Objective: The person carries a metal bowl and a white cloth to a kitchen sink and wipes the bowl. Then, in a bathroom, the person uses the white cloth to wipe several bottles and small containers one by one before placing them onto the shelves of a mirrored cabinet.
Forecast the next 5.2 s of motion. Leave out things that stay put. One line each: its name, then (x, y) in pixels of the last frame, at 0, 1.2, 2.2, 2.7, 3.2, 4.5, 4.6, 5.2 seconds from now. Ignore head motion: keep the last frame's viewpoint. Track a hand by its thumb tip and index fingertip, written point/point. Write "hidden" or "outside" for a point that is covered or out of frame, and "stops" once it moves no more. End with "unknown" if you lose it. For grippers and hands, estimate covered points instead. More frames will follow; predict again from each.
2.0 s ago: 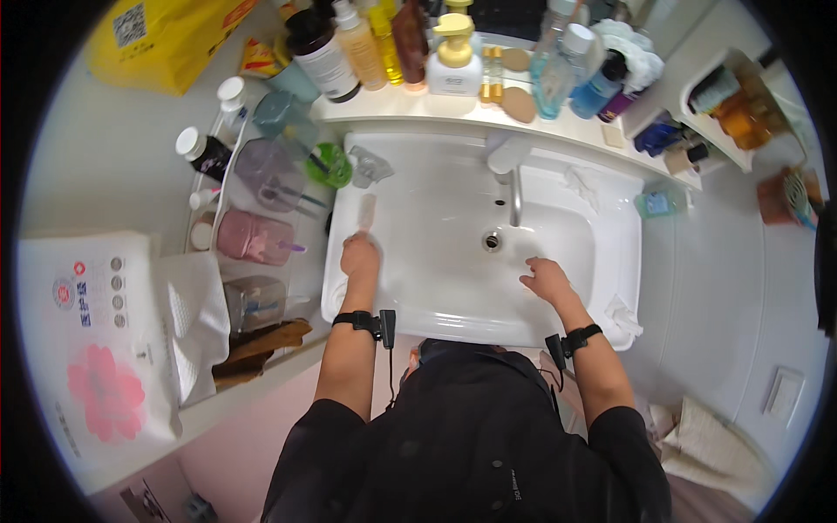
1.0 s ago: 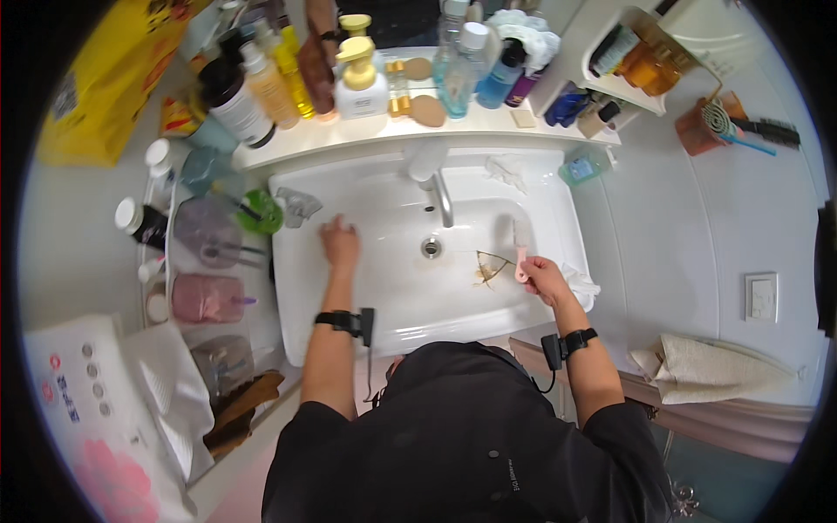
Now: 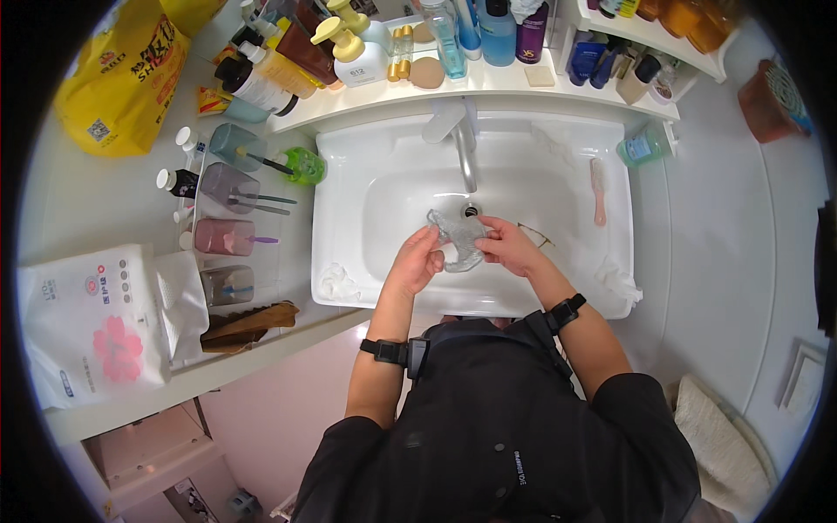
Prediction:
gray mesh cloth: (459, 245) (437, 338) (462, 354) (612, 251) (608, 235) (596, 233) (577, 247) (509, 262)
left hand: (432, 226)/(444, 229) (420, 288)/(423, 290) (425, 311)/(434, 311) (387, 272)/(393, 271) (392, 278)/(397, 277) (382, 248)/(386, 248) (390, 255)/(390, 253) (336, 282)/(331, 273)
right hand: (481, 240)/(478, 221) (506, 312)/(507, 307) (489, 324)/(494, 306) (621, 241)/(629, 226) (628, 213)/(635, 205) (614, 231)/(617, 215) (598, 243)/(598, 227) (545, 257)/(541, 247)

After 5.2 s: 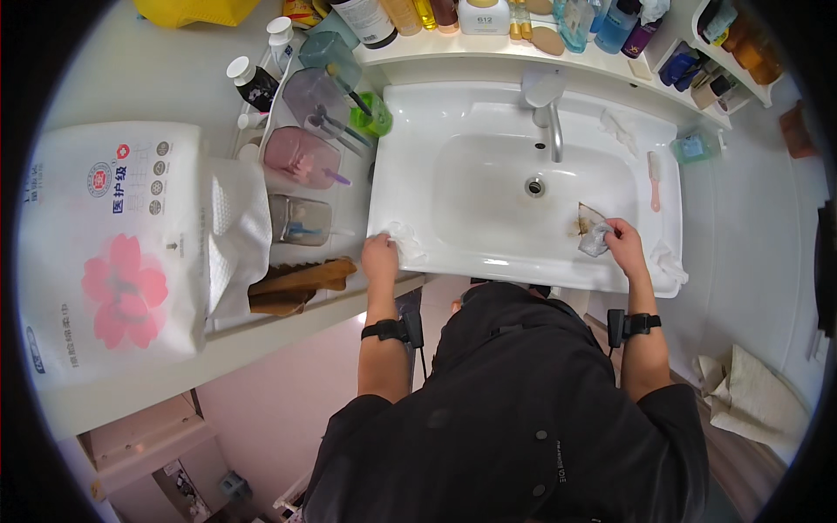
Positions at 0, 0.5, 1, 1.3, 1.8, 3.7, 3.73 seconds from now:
gray mesh cloth: (592, 233) (614, 251) (620, 250) (622, 242) (624, 250) (639, 306) (634, 303)
crumpled white tissue: (405, 243) (449, 184) (467, 156) (441, 112) (297, 60) (297, 87) (297, 87)
textured white tissue: (668, 265) (668, 265) (668, 265) (668, 265) (668, 265) (649, 271) (633, 272)
left hand: (390, 244)/(384, 233) (424, 182)/(437, 174) (463, 160)/(454, 142) (417, 107)/(403, 89) (285, 81)/(275, 77) (614, 260)/(618, 241) (620, 269)/(628, 248)
right hand: (609, 236)/(605, 226) (627, 252)/(625, 242) (634, 249)/(632, 239) (636, 242)/(633, 231) (637, 251)/(636, 239) (661, 293)/(665, 272) (657, 294)/(660, 271)

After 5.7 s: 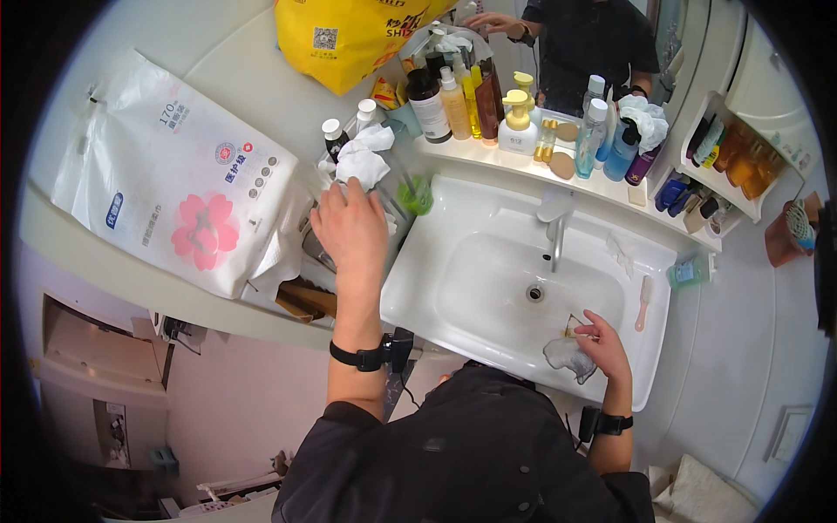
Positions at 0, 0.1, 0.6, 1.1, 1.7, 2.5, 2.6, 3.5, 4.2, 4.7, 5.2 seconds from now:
gray mesh cloth: (570, 358) (572, 360) (577, 360) (582, 362) (580, 358) (607, 340) (618, 342) (607, 494) (674, 495) (701, 492) (706, 486)
crumpled white tissue: (365, 156) (367, 148) (416, 116) (403, 136) stops
textured white tissue: hidden hidden (328, 187) (328, 187) (330, 177) (333, 167) (344, 169) (372, 166) stops
left hand: (372, 197)/(354, 183) (379, 179)/(365, 168) (398, 124)/(392, 127) (371, 105)/(368, 107) (357, 187)/(360, 182) (380, 163)/(381, 139) (409, 166)/(411, 142) (589, 472)/(598, 468) (590, 508)/(592, 496) (692, 482)/(685, 470) (573, 513)/(573, 500)
right hand: (581, 339)/(584, 313) (583, 340)/(587, 315) (587, 344)/(594, 318) (593, 346)/(600, 320) (590, 344)/(597, 319) (619, 328)/(618, 319) (630, 334)/(627, 325) outside outside outside outside

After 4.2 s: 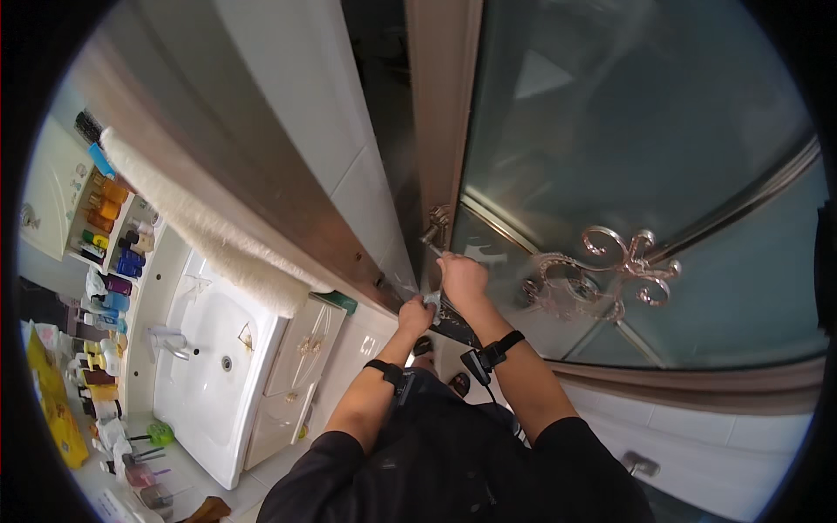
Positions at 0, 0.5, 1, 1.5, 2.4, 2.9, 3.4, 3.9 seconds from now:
gray mesh cloth: (360, 224) (407, 164) (398, 160) hidden hidden hidden hidden hidden
small white wiping cloth: (193, 297) (193, 297) (193, 297) (193, 297) (193, 297) (193, 297) (171, 320) (166, 388)
frosted glass door with ornament: (628, 209) (648, 214) (623, 210) (560, 275) (449, 321) stops
left hand: (433, 306)/(422, 304) (409, 178)/(407, 188) (439, 326)/(429, 325) (361, 374)/(361, 378) (233, 397)/(236, 396) (203, 416)/(207, 419) (204, 419)/(208, 422) (193, 411)/(196, 410)
right hand: (440, 262)/(447, 263) (483, 234)/(489, 241) (473, 232)/(480, 236) (427, 291)/(437, 290) (321, 335)/(324, 318) (211, 316)/(200, 305) (176, 319)/(171, 318) (181, 389)/(176, 386)

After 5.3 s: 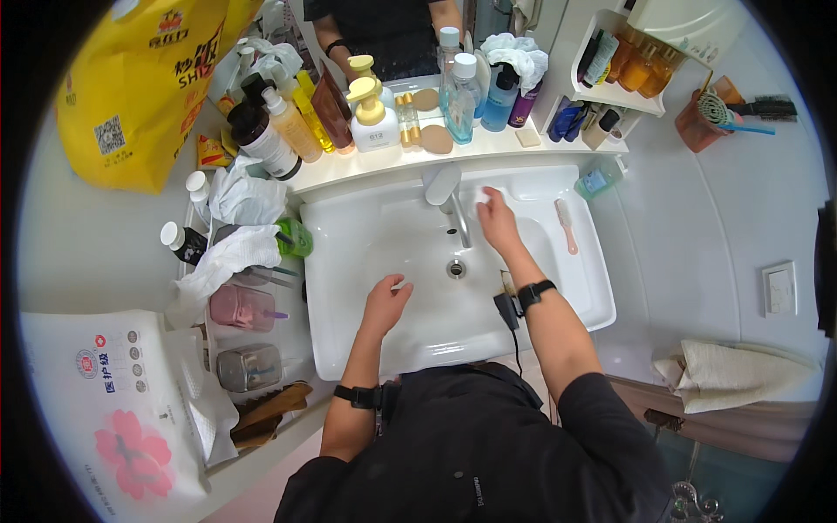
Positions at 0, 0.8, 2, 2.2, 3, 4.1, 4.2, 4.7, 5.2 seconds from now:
small white wiping cloth: (483, 197) hidden (460, 214) hidden hidden (514, 302) (522, 299) (530, 286) (560, 290)
left hand: (409, 286)/(400, 278) (421, 221)/(407, 206) (452, 182)/(432, 180) (454, 183)/(433, 179) (365, 287)/(358, 287) (469, 294)/(467, 297) (457, 309)/(453, 311) (442, 320)/(421, 283) (462, 337)/(454, 313)
right hand: (478, 207)/(486, 192) (492, 268)/(485, 260) (458, 253)/(455, 225) (434, 255)/(440, 225) (386, 243)/(400, 216) (516, 314)/(522, 302) (520, 308)/(526, 297) (526, 297)/(530, 285) (564, 290)/(565, 281)

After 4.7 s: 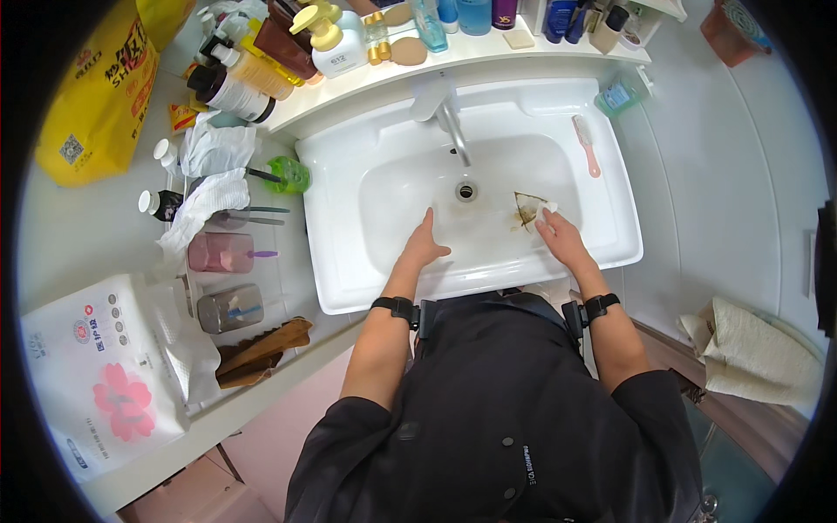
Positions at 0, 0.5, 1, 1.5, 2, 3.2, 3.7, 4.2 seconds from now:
small white wiping cloth: (544, 212) (578, 218) (584, 230) (502, 262) (557, 238) (470, 191) (469, 185) (480, 189)
left hand: (449, 249)/(427, 209) (469, 268)/(462, 240) (457, 227)/(451, 219) (435, 233)/(426, 216) (412, 247)/(404, 232) (430, 94)/(433, 118) (422, 94)/(430, 118) (421, 103)/(430, 124)
right hand: (540, 224)/(546, 211) (583, 219)/(585, 209) (594, 236)/(596, 227) (496, 289)/(498, 266) (560, 242)/(558, 233) (476, 176)/(474, 172) stops

